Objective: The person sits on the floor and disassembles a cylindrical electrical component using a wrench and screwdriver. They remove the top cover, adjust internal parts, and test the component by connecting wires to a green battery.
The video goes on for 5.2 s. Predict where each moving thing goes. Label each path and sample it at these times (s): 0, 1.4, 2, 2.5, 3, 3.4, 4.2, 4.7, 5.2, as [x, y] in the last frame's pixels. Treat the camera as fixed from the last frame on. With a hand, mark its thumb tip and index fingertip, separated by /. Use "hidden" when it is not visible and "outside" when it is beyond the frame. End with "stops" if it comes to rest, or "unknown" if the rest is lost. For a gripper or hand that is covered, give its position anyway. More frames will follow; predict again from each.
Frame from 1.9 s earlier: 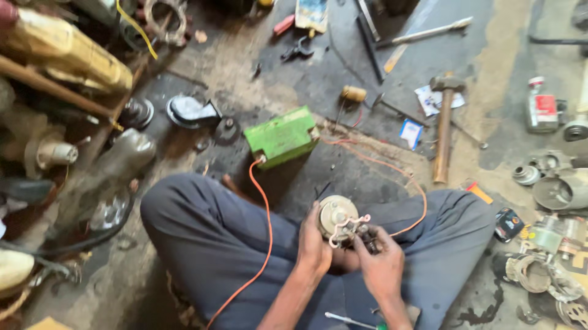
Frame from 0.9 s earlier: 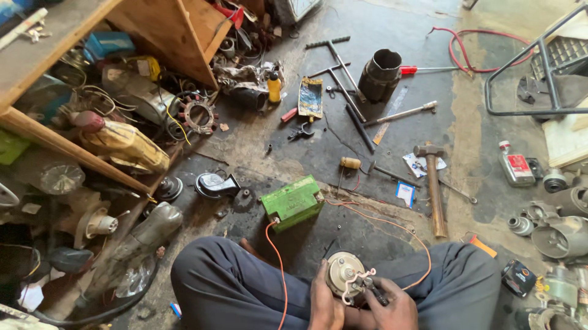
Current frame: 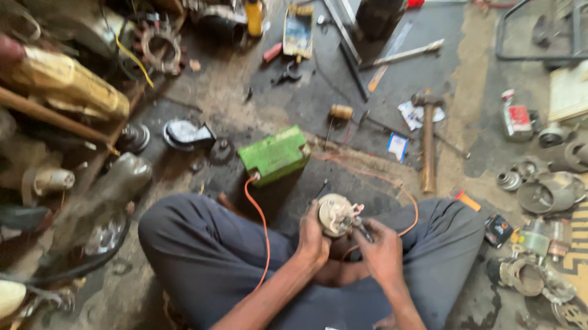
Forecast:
round metal horn cover with pink wire: [334, 214] [341, 217] [338, 218] [321, 218] [329, 209] [331, 213] [334, 232] [337, 235] [338, 238]
black horn body with diaphragm disc: hidden [329, 196] [325, 197] [308, 198] [332, 188] [343, 198] [329, 254] [332, 257] hidden
small open-ended wrench: [364, 230] [366, 237] [365, 239] [371, 202] [379, 212] [361, 234] [365, 270] [357, 276] [375, 271]
left hand: [314, 201]/[332, 197] [317, 207]/[328, 203] [316, 207]/[328, 204] [298, 208]/[308, 205] [318, 195]/[326, 196] [326, 197]/[333, 203] [341, 212]/[338, 228] [344, 216]/[339, 228] [347, 219]/[341, 234]
right hand: [354, 229]/[356, 219] [356, 236]/[359, 229] [355, 237]/[357, 230] [358, 206]/[360, 200] [379, 218]/[373, 209] [361, 237]/[354, 228] [364, 265]/[356, 264] [357, 269]/[348, 266] [372, 270]/[362, 266]

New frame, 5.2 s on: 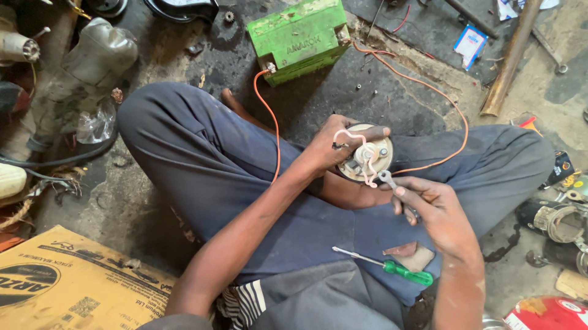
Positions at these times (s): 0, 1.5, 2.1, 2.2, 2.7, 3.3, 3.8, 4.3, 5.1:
round metal horn cover with pink wire: [366, 154] [368, 143] [370, 131] [371, 133] [378, 142] [376, 141] stops
small open-ended wrench: [400, 194] [401, 169] [402, 163] [403, 163] [416, 170] [438, 168] [404, 172] stops
left hand: [382, 134]/[369, 150] [372, 125]/[377, 136] [362, 116]/[381, 119] [369, 120]/[386, 125] [378, 124]/[385, 143] [377, 122]/[385, 138] [378, 123]/[387, 141] [379, 121]/[386, 133] [379, 122]/[386, 135]
right hand: [397, 194]/[385, 187] [389, 166]/[393, 156] [386, 156]/[394, 145] [387, 159]/[399, 148] [403, 167]/[415, 162] [409, 165]/[421, 159] [391, 167]/[399, 161] [392, 164]/[395, 156] [392, 163]/[394, 154]

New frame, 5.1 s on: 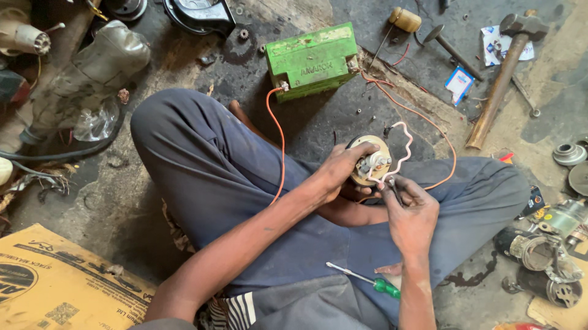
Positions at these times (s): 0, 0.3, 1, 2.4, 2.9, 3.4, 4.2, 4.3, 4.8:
round metal horn cover with pink wire: [369, 160] [369, 161] [356, 147] [358, 136] [366, 136] [360, 139] [361, 147] [359, 145] [337, 139]
black horn body with diaphragm disc: [355, 145] [354, 146] hidden [394, 150] [397, 141] [384, 145] [383, 154] [382, 155] [386, 138]
small open-ended wrench: [396, 192] [397, 193] [383, 117] hidden hidden hidden hidden hidden hidden
left hand: [375, 146]/[380, 158] [374, 146]/[381, 158] [355, 134]/[363, 139] [314, 136]/[309, 118] [369, 149]/[369, 121] [366, 154]/[366, 126] [367, 162]/[366, 135] [364, 155]/[359, 128] [302, 133]/[323, 120]
right hand: [384, 186]/[386, 177] [385, 186]/[386, 178] [379, 121]/[382, 107] [417, 124]/[364, 122] [409, 124]/[362, 120] [391, 131]/[358, 125] [385, 134]/[360, 136] [384, 133]/[361, 137] [416, 129]/[382, 120]

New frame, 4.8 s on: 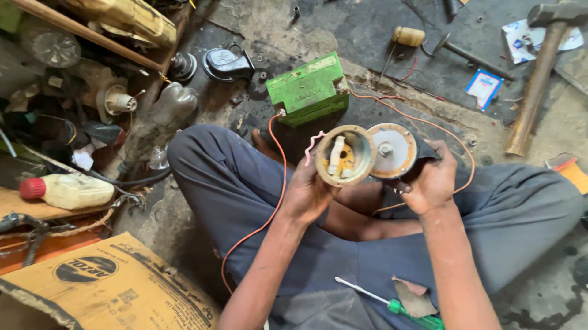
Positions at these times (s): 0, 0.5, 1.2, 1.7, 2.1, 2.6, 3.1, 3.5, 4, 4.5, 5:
round metal horn cover with pink wire: [345, 156] [328, 162] [330, 162] [342, 171] [341, 171] [341, 167] [336, 170] [336, 176] [341, 174] [344, 172] [353, 175]
black horn body with diaphragm disc: [393, 151] [404, 149] [412, 147] [465, 142] [461, 101] [443, 99] stops
small open-ended wrench: hidden hidden [426, 190] [481, 176] [497, 134] [453, 141] [413, 148] [384, 152] [389, 158] [390, 161] [381, 162]
left hand: [310, 152]/[331, 139] [306, 163]/[318, 152] [306, 162]/[319, 151] [307, 161]/[322, 159] [309, 159]/[326, 154] [311, 155]/[331, 151] [305, 151]/[316, 161] [309, 155]/[331, 158] [317, 157]/[326, 152] [317, 156]/[334, 152] [321, 156]/[341, 157]
right hand: [432, 140]/[394, 134] [451, 136]/[417, 124] [467, 123]/[425, 126] [517, 109]/[484, 119] [534, 50]/[489, 79] [479, 56]/[468, 77] [521, 72]/[513, 70] [384, 156]/[376, 144] [402, 153]/[392, 141] [391, 163]/[382, 150] [378, 170]/[372, 164]

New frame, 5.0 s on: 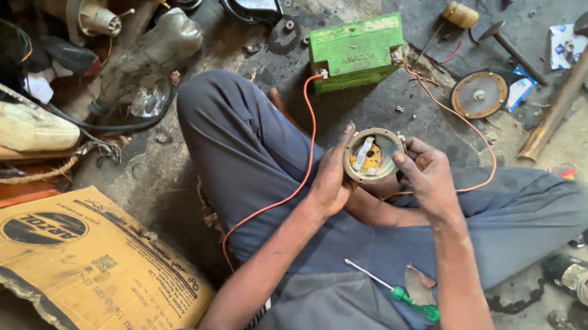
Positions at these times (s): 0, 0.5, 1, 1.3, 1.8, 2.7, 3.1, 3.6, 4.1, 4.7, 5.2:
round metal horn cover with pink wire: [373, 156] [389, 161] [387, 153] [379, 160] [378, 167] [380, 126] [385, 133] [380, 139] [376, 141] [373, 134] [364, 133]
small open-ended wrench: [404, 147] [424, 139] [424, 136] [443, 145] [454, 146] [390, 172] [372, 180] [364, 175] [370, 182] [356, 168] [356, 168]
left hand: [345, 131]/[364, 135] [360, 137]/[355, 149] [386, 127]/[398, 140] [376, 115]/[386, 153] [383, 119]/[393, 165] [363, 105]/[381, 101] [364, 111]/[386, 110] [364, 116]/[382, 112] [365, 121]/[385, 118] [368, 124]/[381, 120] [361, 114]/[372, 108]
right hand: [400, 154]/[393, 148] [407, 145]/[400, 146] [406, 141]/[402, 142] [436, 152]/[416, 151] [470, 149]/[434, 153] [396, 169]/[383, 167] [381, 177]/[365, 176] [376, 174]/[364, 169] [373, 173]/[362, 175] [372, 164]/[354, 159] [361, 161]/[349, 164]

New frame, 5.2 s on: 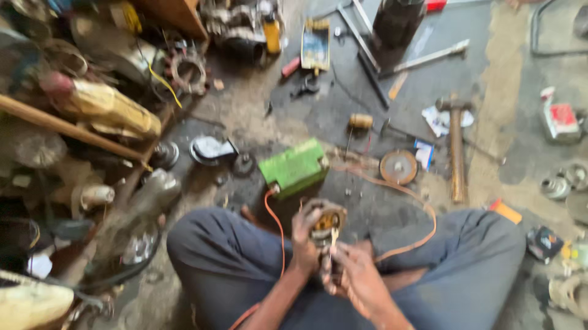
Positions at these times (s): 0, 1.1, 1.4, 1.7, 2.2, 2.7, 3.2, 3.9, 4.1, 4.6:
round metal horn cover with pink wire: [326, 223] [335, 227] [334, 227] [336, 228] [336, 233] [340, 239] [341, 237] [363, 243] [352, 246] [350, 240]
small open-ended wrench: [332, 254] [336, 259] [331, 256] [331, 252] [327, 259] [337, 269] [341, 268] [377, 255] [378, 263] [345, 260]
left hand: [318, 210]/[326, 202] [322, 213]/[338, 210] [319, 212]/[334, 209] [319, 219]/[336, 212] [325, 217]/[336, 216] [340, 220]/[345, 219] [336, 216]/[343, 217] [347, 223]/[364, 222] [341, 214]/[360, 221] [336, 224]/[352, 225]
right hand: [333, 247]/[325, 253] [347, 253]/[332, 256] [345, 252]/[329, 252] [346, 248]/[332, 244] [343, 250]/[331, 251] [344, 261]/[334, 268] [347, 260]/[338, 263] [376, 256]/[366, 256] [380, 264]/[366, 256] [352, 260]/[339, 258]

